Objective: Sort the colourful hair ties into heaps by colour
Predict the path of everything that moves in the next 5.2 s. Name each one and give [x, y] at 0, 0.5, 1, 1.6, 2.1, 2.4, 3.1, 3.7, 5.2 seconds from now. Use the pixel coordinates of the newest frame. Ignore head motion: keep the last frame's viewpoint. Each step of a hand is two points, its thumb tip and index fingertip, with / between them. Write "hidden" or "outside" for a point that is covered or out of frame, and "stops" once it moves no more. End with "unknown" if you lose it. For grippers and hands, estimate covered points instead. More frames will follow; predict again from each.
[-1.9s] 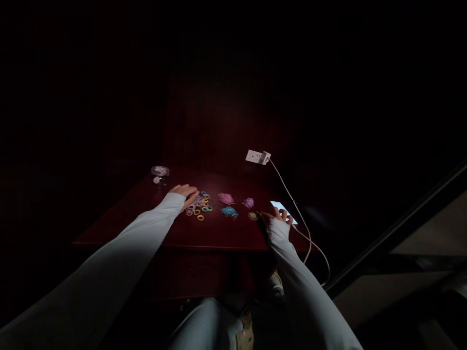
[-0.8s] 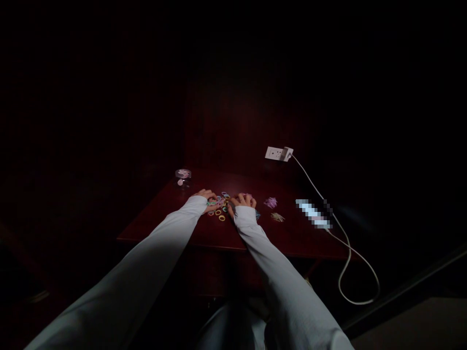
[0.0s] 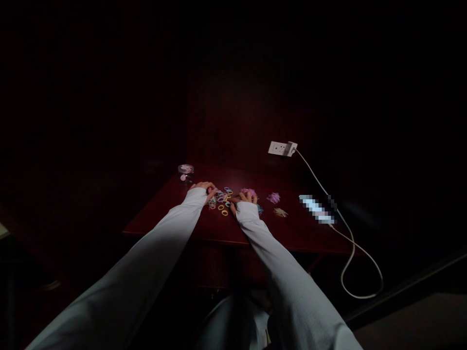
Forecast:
small yellow hair tie: hidden hidden hidden hidden hidden hidden hidden [224, 198] [281, 210]
right hand: [232, 203]/[229, 199] [231, 202]/[228, 197] [225, 201]/[222, 197] [216, 200]/[216, 195] [215, 199]/[216, 196] [214, 197]/[216, 200] [221, 195]/[221, 199] [221, 195]/[222, 199] [284, 205]/[282, 210]

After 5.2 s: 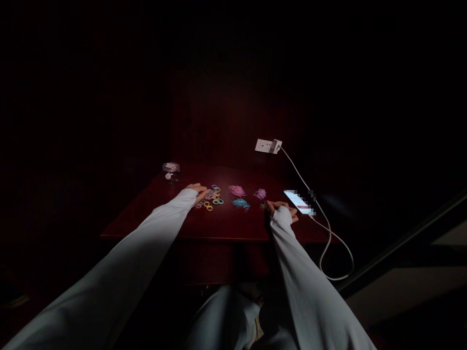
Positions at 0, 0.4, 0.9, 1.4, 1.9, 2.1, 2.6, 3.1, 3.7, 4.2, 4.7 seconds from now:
small yellow hair tie: hidden hidden hidden [214, 197] [256, 199] [261, 202] [265, 204] hidden hidden hidden hidden
right hand: [269, 200]/[268, 204] [232, 195]/[231, 197] [213, 196]/[215, 198] [212, 198]/[214, 200] [255, 199]/[256, 200] [260, 200]/[262, 201] [265, 202]/[268, 203] [262, 199]/[265, 197] [209, 199]/[211, 197] stops

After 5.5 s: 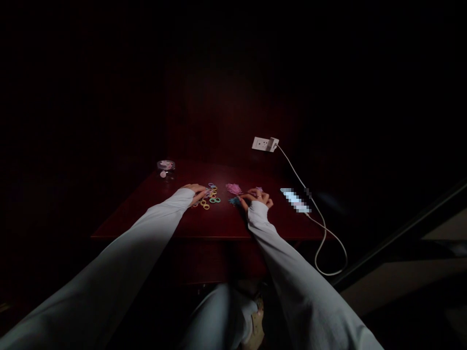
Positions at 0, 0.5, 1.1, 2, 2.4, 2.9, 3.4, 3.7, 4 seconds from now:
small yellow hair tie: [239, 197] [270, 201] [269, 203] hidden hidden hidden hidden hidden hidden
small yellow hair tie: hidden hidden hidden hidden [211, 195] [214, 193] [245, 193] [270, 200] [268, 204]
left hand: [206, 191]/[206, 194] [207, 193]/[207, 195] [208, 192]/[206, 197] [210, 195]/[208, 198] [209, 196]/[210, 198] [210, 197]/[209, 199] [201, 187]/[199, 190] [191, 188]/[191, 188] [191, 189]/[190, 190]
right hand: [239, 197]/[240, 198] [273, 201]/[273, 203] [270, 205]/[269, 203] [217, 196]/[216, 192] [211, 194]/[213, 193] [215, 193]/[215, 195] [247, 192]/[247, 195] [273, 199]/[273, 203] [270, 202]/[270, 205]

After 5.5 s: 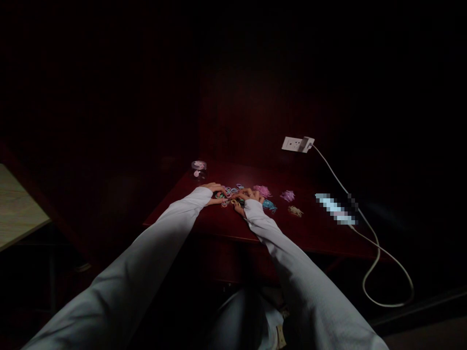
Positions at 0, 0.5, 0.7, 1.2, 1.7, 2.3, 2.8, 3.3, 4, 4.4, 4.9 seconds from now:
right hand: [234, 203]/[232, 198] [232, 203]/[228, 198] [230, 202]/[227, 200] [228, 204]/[226, 202] [225, 198]/[227, 195] [225, 197]/[229, 200] [229, 194]/[230, 198] [232, 193]/[233, 198] [238, 190]/[237, 194] [241, 196]/[242, 197] [237, 197]/[240, 199]

